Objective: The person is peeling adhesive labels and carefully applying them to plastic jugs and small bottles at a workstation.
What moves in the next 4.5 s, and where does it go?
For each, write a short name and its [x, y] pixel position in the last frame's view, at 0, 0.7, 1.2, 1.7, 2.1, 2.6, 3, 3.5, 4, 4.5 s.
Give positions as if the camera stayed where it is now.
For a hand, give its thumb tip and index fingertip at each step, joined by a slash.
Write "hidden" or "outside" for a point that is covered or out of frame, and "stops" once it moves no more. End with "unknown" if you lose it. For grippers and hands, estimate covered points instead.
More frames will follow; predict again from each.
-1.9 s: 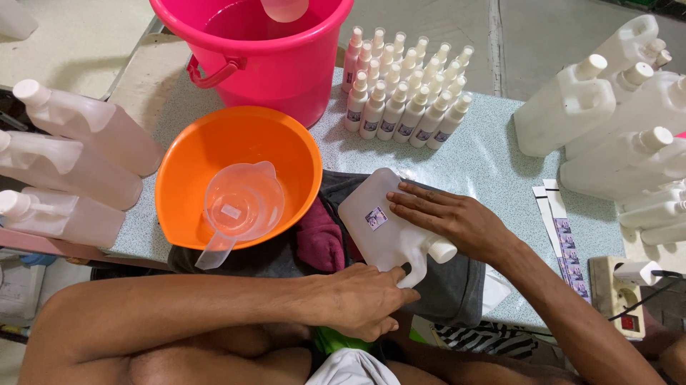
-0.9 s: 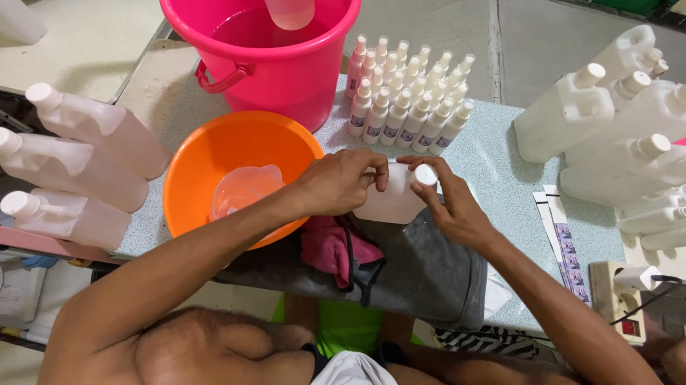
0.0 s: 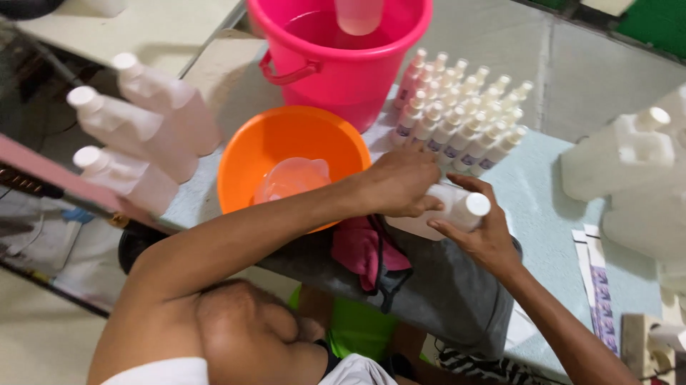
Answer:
translucent plastic jug with purple label: [437, 212] [411, 207] [430, 210] [440, 213] [450, 206] [462, 201] [471, 203] [469, 206] [461, 206] [459, 203]
pink and gray cloth: [368, 253] [368, 253] [368, 253] [368, 253] [368, 253] [380, 229] [444, 226] [429, 203] [420, 220] [419, 217]
left hand: [440, 206]/[427, 187] [456, 182]/[421, 185] [445, 190]/[427, 206] [425, 183]/[440, 164] [399, 238]/[402, 227] [398, 259]/[409, 257] [466, 254]/[459, 248] [452, 207]/[456, 168] [434, 185]/[452, 165] [429, 195]/[439, 159]
right hand: [431, 225]/[460, 181] [420, 222]/[443, 189] [404, 225]/[441, 197] [432, 246]/[451, 225] [456, 234]/[476, 218] [502, 185]/[508, 184] [512, 187]/[513, 182] [491, 182]/[488, 175] [486, 186]/[483, 170] [488, 187]/[482, 171]

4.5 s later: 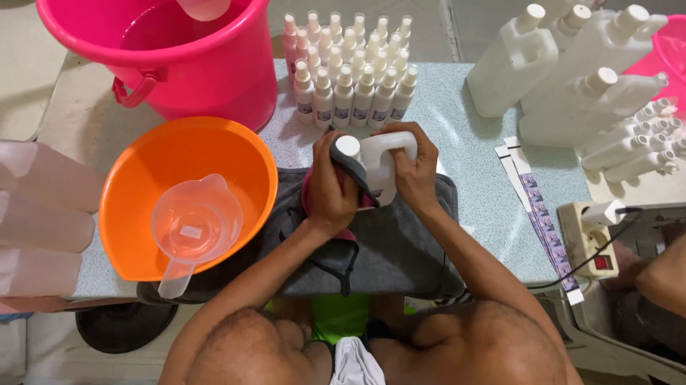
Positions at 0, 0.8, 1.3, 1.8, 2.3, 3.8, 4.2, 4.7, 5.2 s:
translucent plastic jug with purple label: [373, 169] [375, 178] [386, 187] [377, 190] [386, 192] [386, 195] [377, 194] [377, 187] [357, 189]
pink and gray cloth: [338, 198] [327, 201] [335, 203] [326, 200] [332, 199] [323, 219] [319, 229] [316, 253] [316, 253]
left hand: [344, 170]/[337, 132] [357, 177]/[345, 144] [365, 217]/[368, 161] [348, 201]/[353, 152] [359, 198]/[366, 148] [346, 228]/[347, 180] [351, 260]/[338, 210] [371, 192]/[364, 163] [363, 171]/[355, 147]
right hand: [395, 143]/[382, 130] [396, 143]/[389, 139] [395, 150]/[381, 143] [398, 153]/[378, 119] [397, 156]/[386, 119] [397, 153]/[387, 136] [385, 155]/[380, 146] [373, 150]/[366, 139] [369, 148]/[350, 130]

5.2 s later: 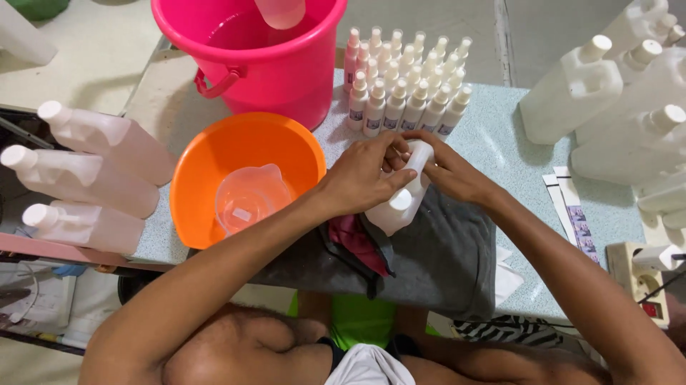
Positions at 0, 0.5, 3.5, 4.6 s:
translucent plastic jug with purple label: [401, 192] [395, 195] [125, 69] [139, 115]
left hand: [410, 174]/[404, 152] [423, 176]/[402, 187] [104, 40]/[101, 25] [103, 92]/[123, 74]
right hand: [417, 155]/[399, 137] [408, 154]/[393, 132] [410, 196]/[404, 178] [412, 198]/[406, 179]

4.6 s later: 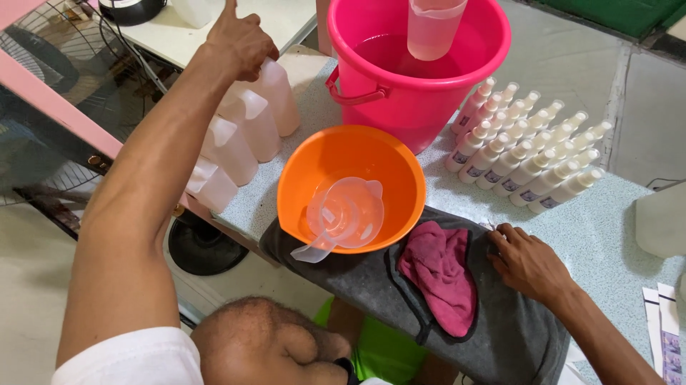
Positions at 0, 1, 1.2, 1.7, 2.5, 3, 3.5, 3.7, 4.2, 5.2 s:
pink and gray cloth: [437, 276] [437, 276] [437, 276] [437, 276] [429, 248] [438, 268] [433, 263] [436, 267] [440, 259] [442, 260]
left hand: [253, 69]/[273, 57] [264, 67]/[278, 59] [275, 63]/[282, 55] [291, 40]/[305, 40] [475, 311]/[477, 310] [482, 317]/[476, 287] [465, 324]/[460, 298] [473, 312]/[467, 284] [494, 322]/[500, 292] [482, 307]/[479, 300]
right hand: [490, 258]/[490, 236] [491, 264]/[490, 236] [491, 266]/[490, 236] [493, 265]/[491, 235] [501, 261]/[499, 237] [556, 244]/[559, 233] [560, 220]/[566, 211] [558, 224]/[563, 217] [542, 255]/[550, 253] [568, 253]/[573, 255]

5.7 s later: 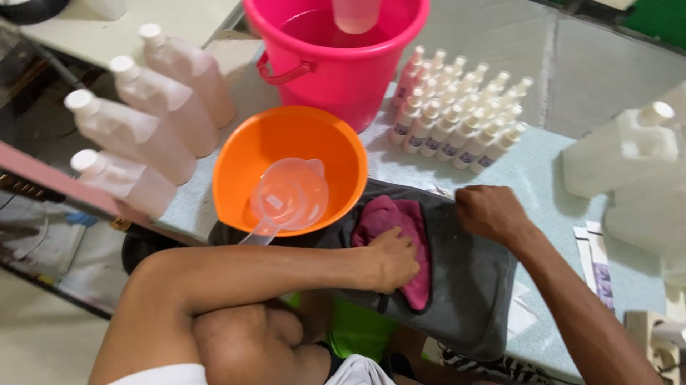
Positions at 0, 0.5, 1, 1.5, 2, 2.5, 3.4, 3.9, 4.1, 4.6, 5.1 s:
pink and gray cloth: [392, 246] [404, 227] [491, 234] [473, 294] [458, 289] [446, 285] [445, 283] [426, 268] [429, 270] [437, 274] [437, 272]
white translucent plastic jug: [616, 154] [616, 154] [616, 154] [616, 154] [616, 154] [613, 156] [609, 189] [481, 235] [473, 232] [479, 232] [503, 222]
white screw cap: [657, 112] [657, 112] [657, 112] [657, 112] [657, 112] [670, 113] [610, 132] [470, 199] [458, 195] [464, 196] [455, 209]
left hand: [400, 278]/[403, 268] [429, 191]/[439, 179] [440, 230]/[445, 207] [461, 296]/[455, 247] [424, 265]/[418, 264] [414, 231]/[409, 246] [407, 245]/[401, 251] [377, 212]/[378, 214] [384, 216]/[387, 215] [392, 221]/[394, 229] [393, 213]/[394, 217]
right hand: [462, 208]/[464, 208] [449, 183]/[430, 187] [516, 175]/[502, 197] [454, 250]/[453, 276] [445, 236]/[436, 253] [644, 139]/[663, 130] [620, 164]/[642, 162] [494, 223]/[511, 228] [480, 218]/[500, 222] [488, 218]/[508, 222] [474, 230]/[489, 240]

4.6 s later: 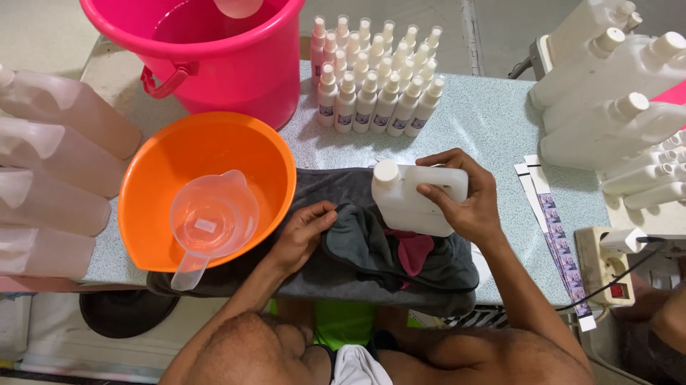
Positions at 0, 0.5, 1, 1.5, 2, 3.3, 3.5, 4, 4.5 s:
white translucent plastic jug: [418, 199] [436, 183] [422, 191] [420, 188] [421, 189] [465, 138] [461, 138] stops
white screw cap: [386, 172] [378, 187] [365, 200] [364, 193] [364, 195] [348, 215] [349, 215] [358, 210] [366, 188]
left hand: [332, 211]/[337, 217] [330, 204]/[333, 206] [368, 211]/[371, 194] [368, 214]/[379, 189] [367, 217]/[376, 188] [350, 221]/[348, 211] [350, 221]/[349, 212] [364, 221]/[361, 200] [349, 216]/[356, 182]
right hand: [418, 186]/[438, 185] [408, 202]/[423, 209] [394, 211]/[407, 215] [394, 207]/[409, 210] [391, 211]/[409, 214] [478, 120]/[495, 116] [478, 117]/[492, 103] [478, 151]/[476, 149] [362, 203]/[366, 197]

